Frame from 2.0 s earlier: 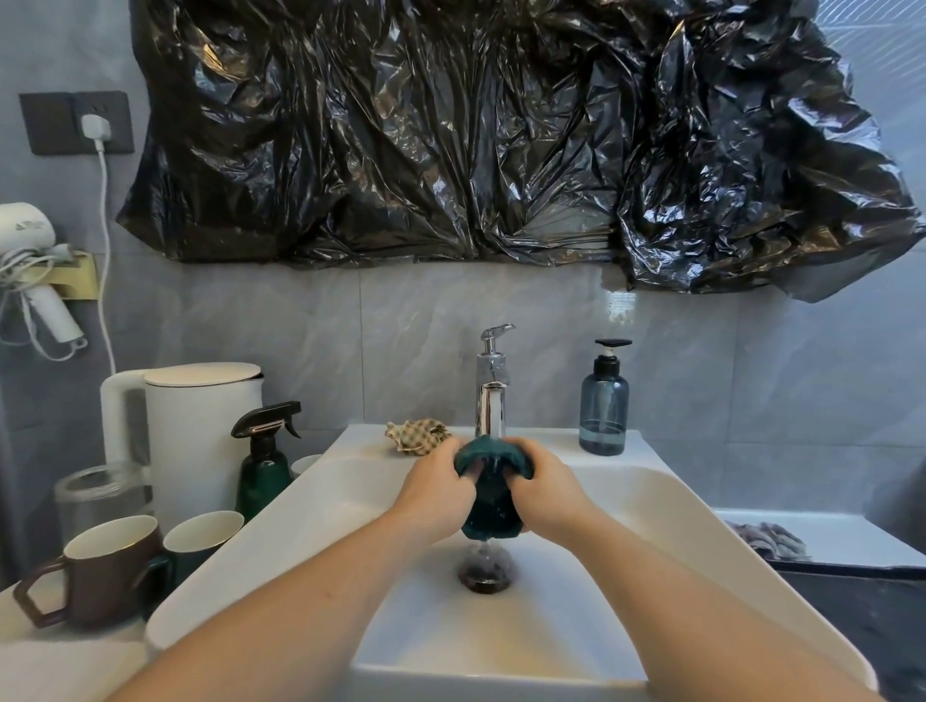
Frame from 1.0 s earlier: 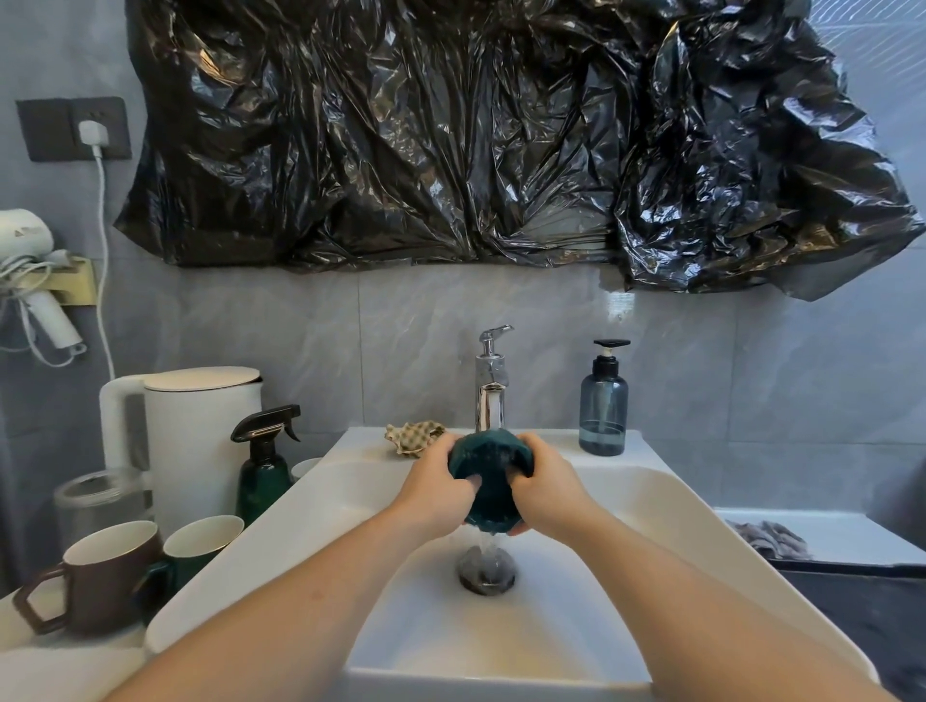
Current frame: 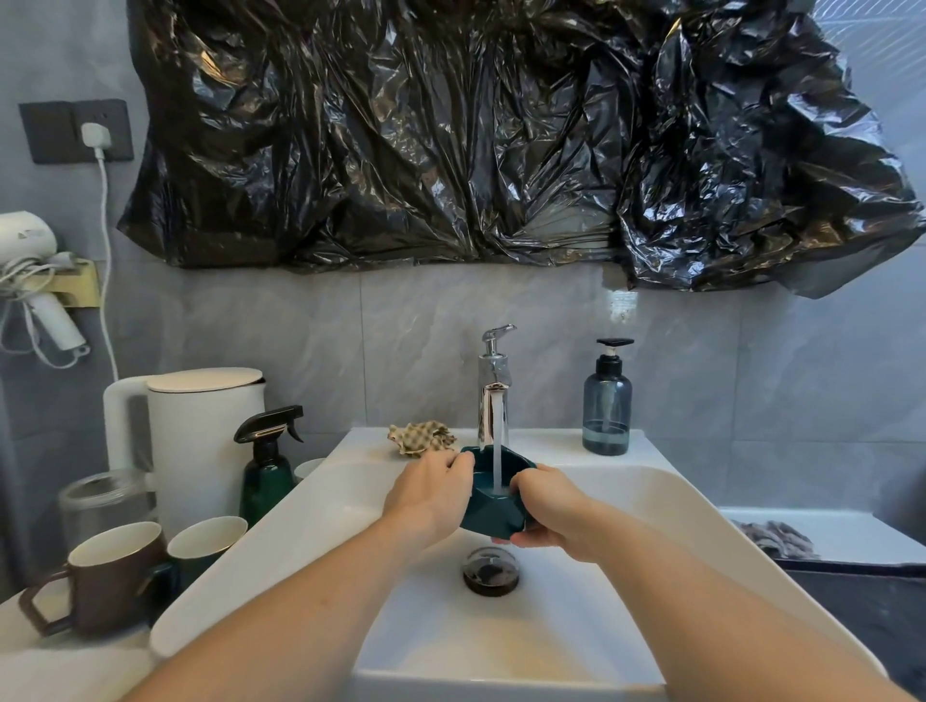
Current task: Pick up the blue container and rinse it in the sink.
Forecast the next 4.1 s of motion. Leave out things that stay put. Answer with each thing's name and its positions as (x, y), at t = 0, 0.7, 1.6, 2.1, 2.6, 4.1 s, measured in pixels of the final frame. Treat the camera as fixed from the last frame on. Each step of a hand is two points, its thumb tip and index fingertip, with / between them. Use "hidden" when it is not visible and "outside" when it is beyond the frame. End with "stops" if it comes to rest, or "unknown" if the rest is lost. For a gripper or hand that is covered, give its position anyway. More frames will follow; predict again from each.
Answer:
right hand: (517, 490)/(501, 480) (511, 457)/(504, 453) (509, 477)/(504, 470) (506, 481)/(502, 473) (506, 483)/(501, 480) (503, 485)/(508, 468)

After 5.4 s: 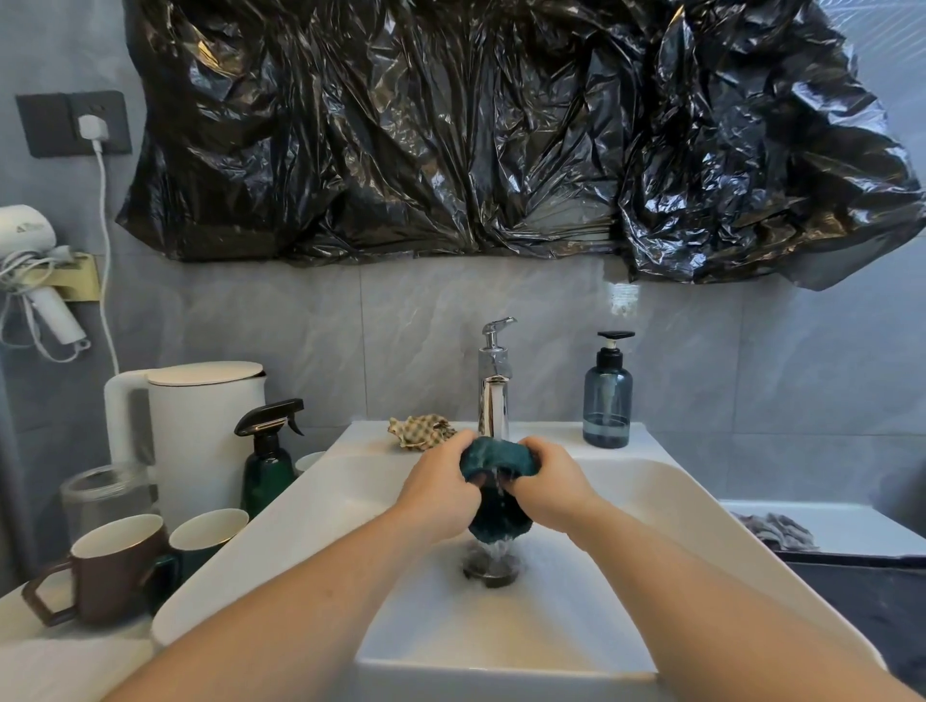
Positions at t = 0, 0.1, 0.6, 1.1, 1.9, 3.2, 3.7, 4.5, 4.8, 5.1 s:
dark teal faceted container: (498, 488) (495, 488) (502, 468) (499, 494) (500, 460) (498, 485) (499, 488) (499, 494) stops
left hand: (472, 478)/(491, 447) (462, 476)/(492, 445) (472, 467)/(478, 454) (470, 465)/(479, 457) (482, 463)/(479, 450) (467, 453)/(474, 473) (469, 457)/(475, 476) (472, 470)/(475, 488) stops
right hand: (512, 479)/(506, 461) (508, 482)/(503, 465) (536, 466)/(525, 454) (521, 476)/(512, 466) (527, 470)/(520, 452) (523, 469)/(508, 482) stops

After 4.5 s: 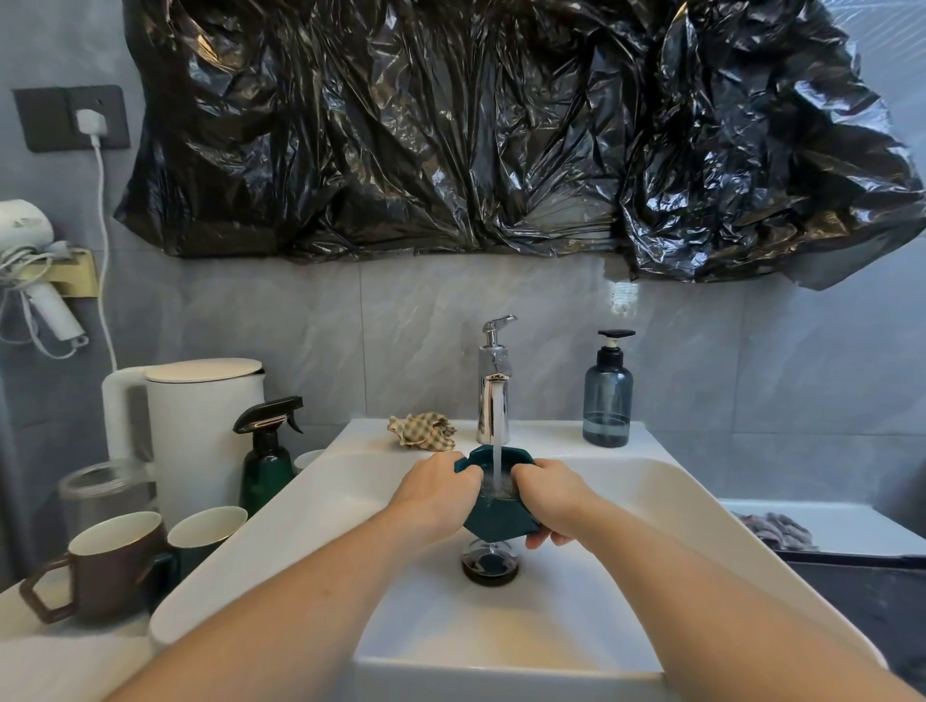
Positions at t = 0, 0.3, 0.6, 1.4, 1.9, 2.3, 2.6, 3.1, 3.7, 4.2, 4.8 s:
dark teal faceted container: (499, 492) (499, 495) (499, 495) (501, 499) (512, 505) (505, 506) (485, 509) (480, 528) (479, 511) (463, 478) (473, 465)
left hand: (471, 468)/(475, 486) (469, 468)/(472, 486) (474, 470)/(475, 487) (475, 470)/(475, 490) (481, 493)/(487, 498) (493, 493)/(495, 498) (456, 483)/(464, 497) (441, 493)/(449, 506) (432, 480)/(440, 493) (425, 463)/(436, 459) (453, 458)/(461, 441)
right hand: (521, 469)/(513, 485) (520, 469)/(512, 485) (518, 469)/(513, 485) (519, 472)/(516, 489) (531, 474)/(522, 482) (519, 470)/(514, 475) (505, 470)/(497, 474) (521, 354)/(527, 308) (503, 346)/(513, 312) (483, 457)/(485, 457) (497, 483)/(496, 442)

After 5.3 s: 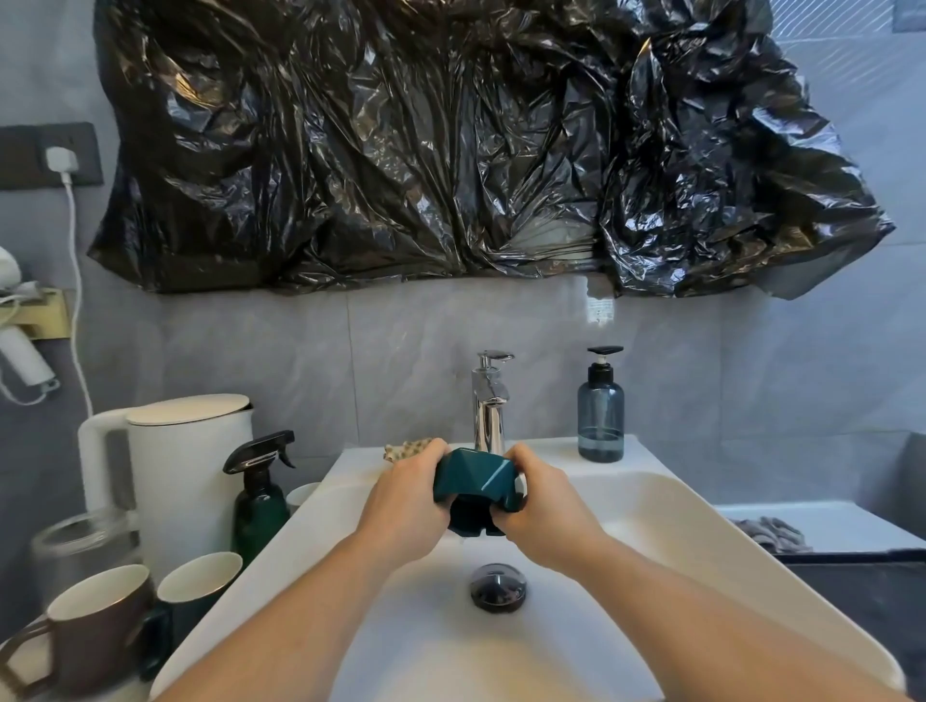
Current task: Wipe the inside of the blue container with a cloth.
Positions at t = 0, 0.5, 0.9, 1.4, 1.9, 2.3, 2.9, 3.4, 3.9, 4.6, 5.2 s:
dark teal faceted container: (476, 491) (456, 498) (394, 493) (356, 468) (392, 512) (501, 545) (489, 541) (471, 540) (479, 546) (474, 523) (468, 518)
beige checkered cloth: (407, 449) (407, 449) (407, 449) (417, 453) (510, 510) (583, 526) (519, 501) (491, 509) (504, 511) (481, 528) (482, 513)
left hand: (450, 490)/(460, 466) (424, 498)/(431, 461) (370, 506)/(360, 466) (331, 486)/(313, 453) (379, 512)/(369, 514) (463, 480)/(464, 520) (460, 477)/(459, 495) (451, 489)/(466, 486) (460, 485)/(474, 485) (457, 472)/(469, 468) (443, 466)/(459, 462)
right hand: (499, 507)/(501, 478) (467, 529)/(472, 483) (461, 532)/(457, 455) (410, 485)/(403, 468) (533, 508)/(508, 497) (595, 507)/(586, 502) (524, 522)/(506, 496) (485, 535)/(470, 529) (481, 540)/(455, 542) (485, 537)/(491, 577) (486, 547)/(476, 590)

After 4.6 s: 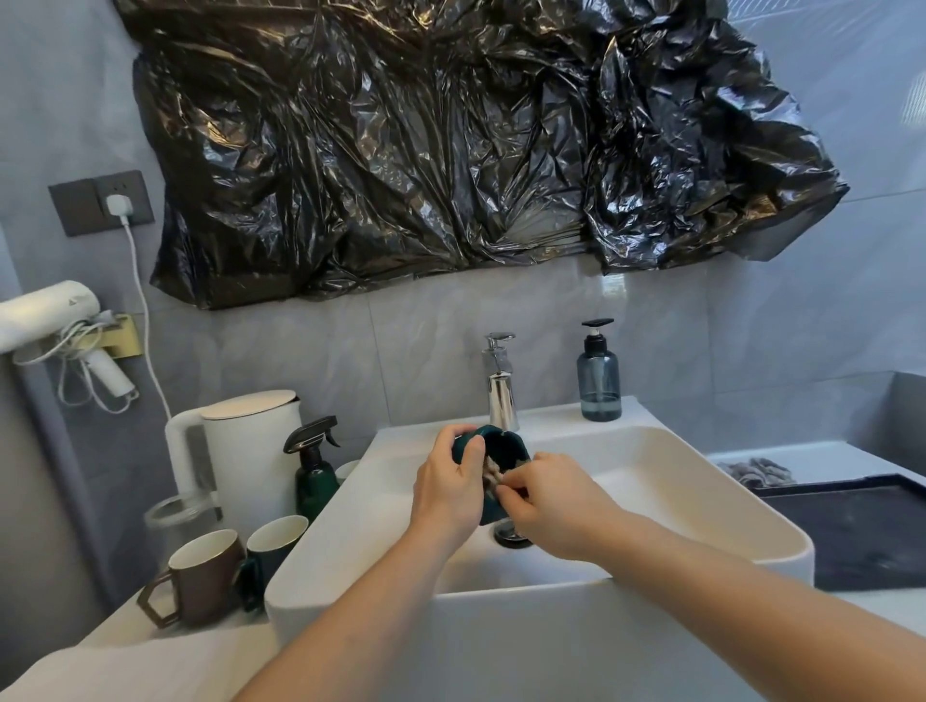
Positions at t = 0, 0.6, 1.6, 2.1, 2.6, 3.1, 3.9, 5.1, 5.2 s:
dark teal faceted container: (489, 472) (484, 468) (457, 471) (474, 486) (468, 482) (472, 487) (481, 490) (500, 495) (499, 501)
beige checkered cloth: (493, 473) (492, 462) (462, 473) (485, 469) (478, 486) (481, 474) (546, 440) (515, 446) (508, 450)
left hand: (472, 434)/(482, 429) (460, 429)/(473, 425) (426, 437)/(437, 428) (454, 444)/(465, 438) (437, 441)/(444, 437) (446, 442)/(455, 440) (475, 454)/(459, 438) (482, 463)/(477, 450) (479, 474)/(470, 460)
right hand: (498, 481)/(505, 511) (498, 488)/(493, 520) (485, 495)/(461, 518) (490, 485)/(462, 486) (488, 496)/(465, 512) (485, 487)/(460, 486) (567, 403)/(554, 426) (516, 449)/(496, 445) (512, 456)/(492, 447)

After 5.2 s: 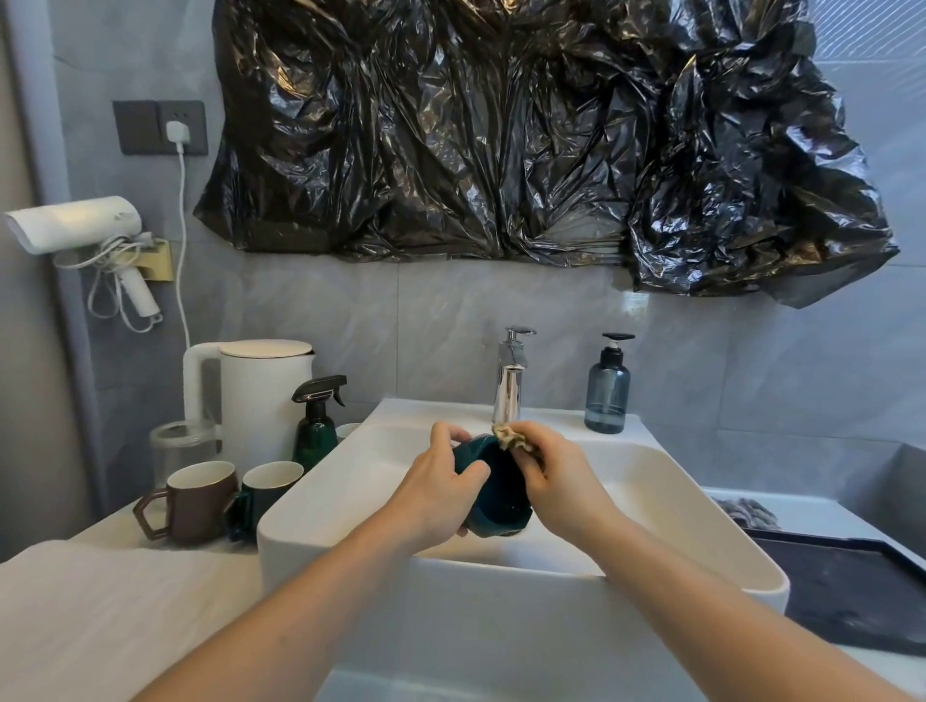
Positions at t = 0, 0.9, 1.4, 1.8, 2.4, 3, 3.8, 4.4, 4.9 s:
dark teal faceted container: (493, 485) (479, 467) (487, 476) (484, 474) (480, 487) (472, 463) (483, 486) (478, 474) (476, 474)
beige checkered cloth: (512, 439) (509, 445) (512, 432) (511, 445) (479, 444) (516, 505) (489, 435) (517, 514) (488, 433)
left hand: (479, 456)/(473, 441) (451, 453)/(467, 422) (463, 459)/(470, 438) (453, 476)/(460, 443) (452, 480)/(459, 452) (451, 453)/(450, 432) (466, 468)/(469, 453) (460, 463)/(459, 444) (459, 468)/(459, 450)
right hand: (514, 446)/(496, 433) (510, 431)/(485, 444) (505, 432)/(487, 434) (511, 431)/(484, 437) (490, 447)/(473, 417) (507, 434)/(480, 433) (494, 439)/(474, 420) (506, 437)/(479, 442) (497, 442)/(475, 418)

